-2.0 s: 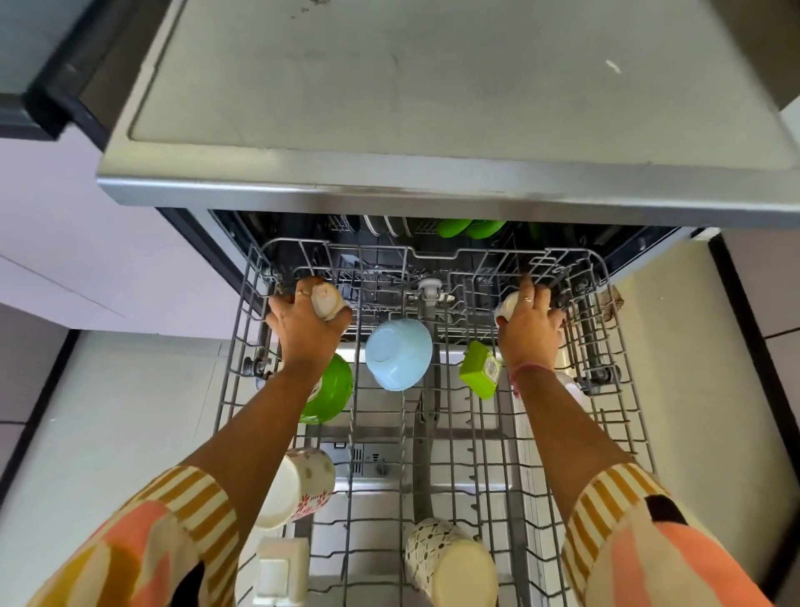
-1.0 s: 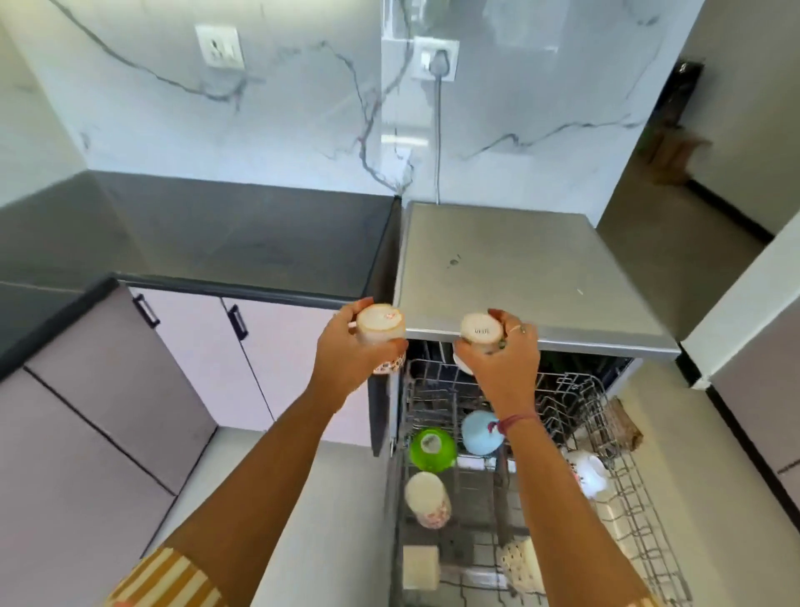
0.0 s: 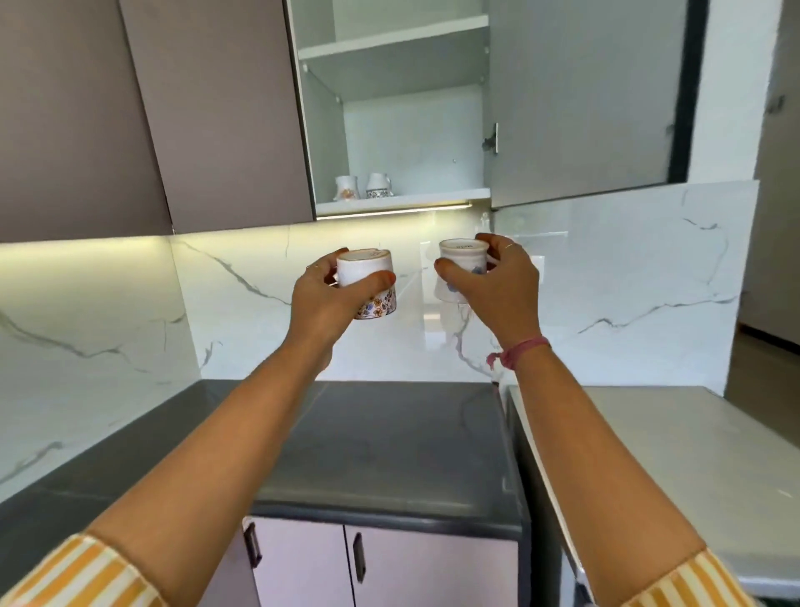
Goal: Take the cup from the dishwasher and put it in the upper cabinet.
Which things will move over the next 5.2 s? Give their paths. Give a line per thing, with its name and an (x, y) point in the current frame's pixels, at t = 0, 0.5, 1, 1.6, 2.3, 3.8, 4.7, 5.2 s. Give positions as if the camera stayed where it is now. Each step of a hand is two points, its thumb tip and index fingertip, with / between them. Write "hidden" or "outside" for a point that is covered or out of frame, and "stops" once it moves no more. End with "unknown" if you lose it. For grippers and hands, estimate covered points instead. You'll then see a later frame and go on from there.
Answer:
small white cup with multicolour floral band: (366, 283) (377, 202) (400, 174) (417, 184) stops
small white cup with blue flower: (460, 268) (436, 205) (445, 168) (453, 180) stops
left hand: (388, 276)/(356, 255) (391, 192)/(377, 191) (410, 168)/(402, 168) (426, 174)/(411, 176) (420, 179)/(402, 167) (488, 394)/(482, 379) outside outside
right hand: (443, 262)/(473, 237) (423, 199)/(448, 182) (433, 164)/(445, 165) (440, 176)/(454, 178) (439, 178)/(459, 162) (612, 398)/(632, 373) outside outside

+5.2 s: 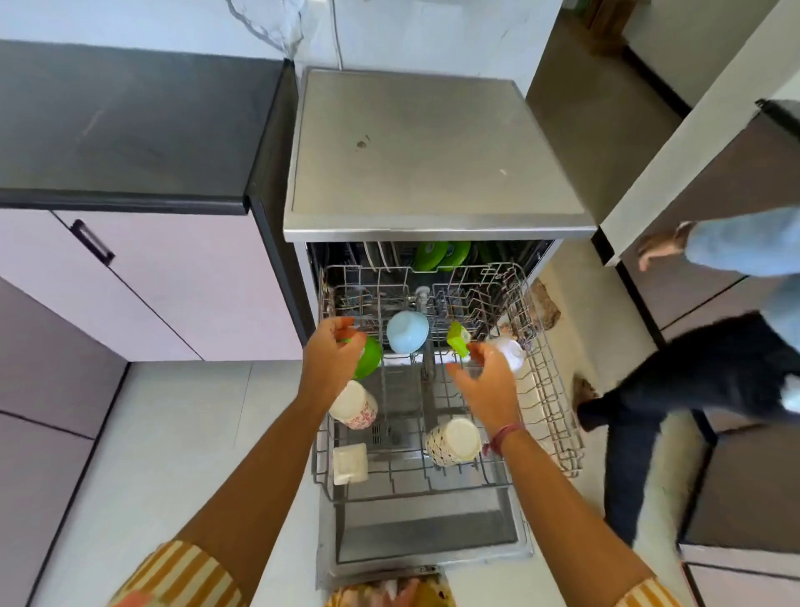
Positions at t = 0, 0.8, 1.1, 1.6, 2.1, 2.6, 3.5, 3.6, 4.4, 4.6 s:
mug with red flower pattern: (354, 405) (362, 402) (368, 401) (354, 354) (216, 264) outside hidden hidden hidden hidden
cream mug with black diamond pattern: (452, 442) (451, 437) (456, 425) (457, 347) (361, 260) outside hidden hidden hidden hidden
left hand: (359, 332)/(348, 318) (368, 417)/(335, 380) (386, 420)/(347, 384) (371, 360)/(324, 321) (219, 259)/(190, 217) outside unknown
right hand: (447, 366)/(466, 348) (434, 455)/(473, 421) (440, 441)/(475, 408) (436, 358)/(472, 316) (325, 270)/(384, 219) outside unknown

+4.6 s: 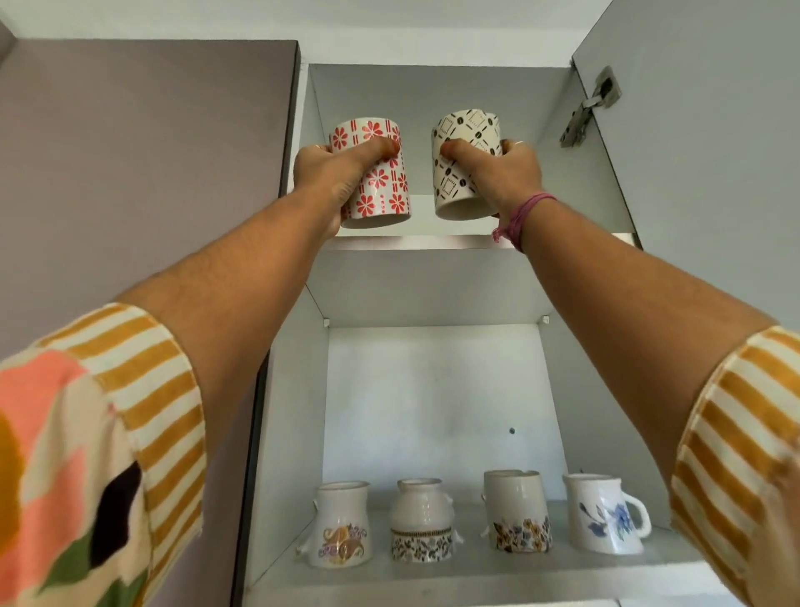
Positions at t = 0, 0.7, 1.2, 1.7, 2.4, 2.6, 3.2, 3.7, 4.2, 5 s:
mug with red flower pattern: (370, 173) (373, 204) (364, 212) (372, 213) (366, 216) (366, 216) (366, 216) (366, 216) (366, 216) hidden
cream mug with black diamond pattern: (466, 164) (440, 207) (428, 210) (427, 212) (434, 216) (434, 216) (434, 216) (434, 216) (434, 216) hidden
cabinet door with paper drawing: (712, 200) (712, 200) (712, 200) (712, 200) (712, 200) (712, 200) (712, 200) outside outside (575, 208)
left hand: (396, 141)/(359, 147) (393, 184)/(367, 191) (379, 200)/(358, 208) (378, 199)/(356, 212) (427, 332)/(421, 289) (431, 417)/(440, 381) outside unknown
right hand: (443, 145)/(468, 151) (424, 196)/(446, 212) (417, 201)/(471, 193) (430, 206)/(472, 196) (545, 345)/(552, 319) (619, 470)/(625, 442) unknown

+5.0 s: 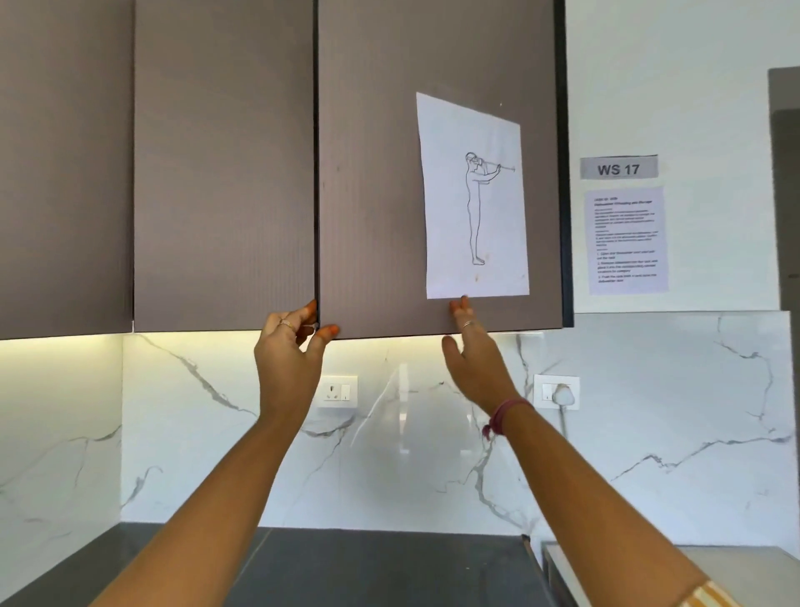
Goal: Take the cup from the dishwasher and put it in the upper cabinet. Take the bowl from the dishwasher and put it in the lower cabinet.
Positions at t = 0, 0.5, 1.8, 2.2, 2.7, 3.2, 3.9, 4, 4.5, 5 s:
cabinet door with paper drawing: (444, 144) (439, 180) (444, 206) (444, 206) (444, 206) hidden hidden hidden hidden hidden
left hand: (329, 322)/(310, 297) (320, 315)/(309, 300) (357, 373)/(361, 368) (459, 503)/(464, 494) outside unknown
right hand: (450, 336)/(455, 299) (423, 332)/(436, 304) (467, 377)/(474, 350) (581, 491)/(574, 457) outside unknown

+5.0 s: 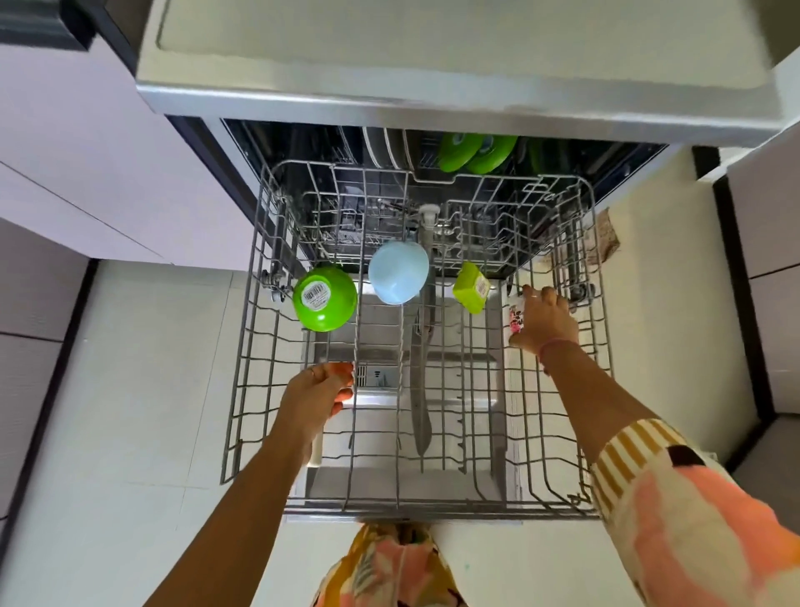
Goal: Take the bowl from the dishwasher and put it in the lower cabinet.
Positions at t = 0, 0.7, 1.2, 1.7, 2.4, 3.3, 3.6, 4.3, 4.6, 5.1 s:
white bowl with red and black print: (521, 314) (460, 322) (457, 319) (444, 298) (396, 308) (342, 330) (342, 321) (375, 328) (363, 342) (358, 351)
round green bowl: (325, 298) (331, 293) (332, 294) (317, 296) (354, 339) (345, 344) (346, 328) (386, 333) (375, 348) (369, 352)
light blue bowl: (399, 272) (399, 272) (399, 272) (399, 272) (399, 272) (399, 272) (386, 267) (402, 344) (378, 355) (372, 357)
left hand: (349, 373)/(354, 375) (352, 315)/(303, 274) (356, 321)/(320, 265) (339, 294)/(306, 273) (336, 332)/(376, 299) (321, 348)/(320, 320) (324, 339)/(325, 318) (350, 338)/(352, 310) (344, 355)/(343, 324) (346, 370)/(348, 333)
right hand: (513, 344)/(530, 295) (444, 340)/(477, 296) (441, 339)/(478, 294) (424, 332)/(472, 264) (380, 395)/(438, 277) (400, 312)/(413, 256) (382, 302)/(380, 245) (427, 296)/(366, 313) (424, 299)/(417, 307) (452, 299)/(473, 258)

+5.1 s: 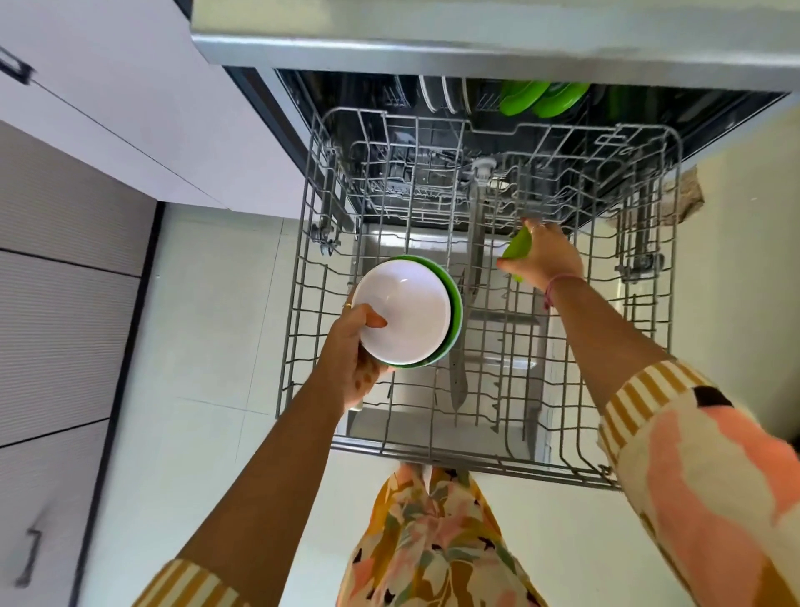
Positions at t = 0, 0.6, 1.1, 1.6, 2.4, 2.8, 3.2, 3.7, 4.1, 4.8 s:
white bowl with red and black print: (401, 312) (346, 335) (322, 338) (287, 325) (329, 364) (369, 375) (389, 364) (408, 359) (399, 347) (381, 366)
round green bowl: (412, 314) (374, 351) (322, 344) (288, 327) (330, 370) (369, 380) (393, 368) (413, 361) (403, 351) (386, 370)
light blue bowl: (415, 319) (296, 394) (146, 488) (177, 394) hidden hidden (361, 571) (436, 531) (420, 481) (373, 575)
small lime green square bowl: (519, 248) (382, 316) (326, 338) (288, 328) (321, 360) (361, 373) (400, 367) (418, 361) (408, 350) (393, 369)
small cream square bowl: (352, 394) (352, 394) (352, 394) (335, 397) (351, 349) (360, 359) (389, 353) (407, 347) (397, 339) (380, 358)
left hand: (389, 331)/(392, 294) (305, 288)/(378, 293) (307, 332)/(323, 315) (266, 320)/(288, 305) (299, 325)/(343, 322) (325, 328)/(377, 337) (370, 338)/(393, 329) (394, 331)/(414, 325) (385, 321)/(408, 315) (353, 345)/(381, 329)
right hand: (500, 262)/(528, 219) (394, 371)/(401, 271) (350, 373)/(343, 290) (340, 411)/(326, 369) (321, 402)/(371, 328) (346, 419)/(390, 351) (517, 435)/(514, 430) (478, 460)/(464, 458) (466, 456)/(456, 448) (459, 432)/(445, 433)

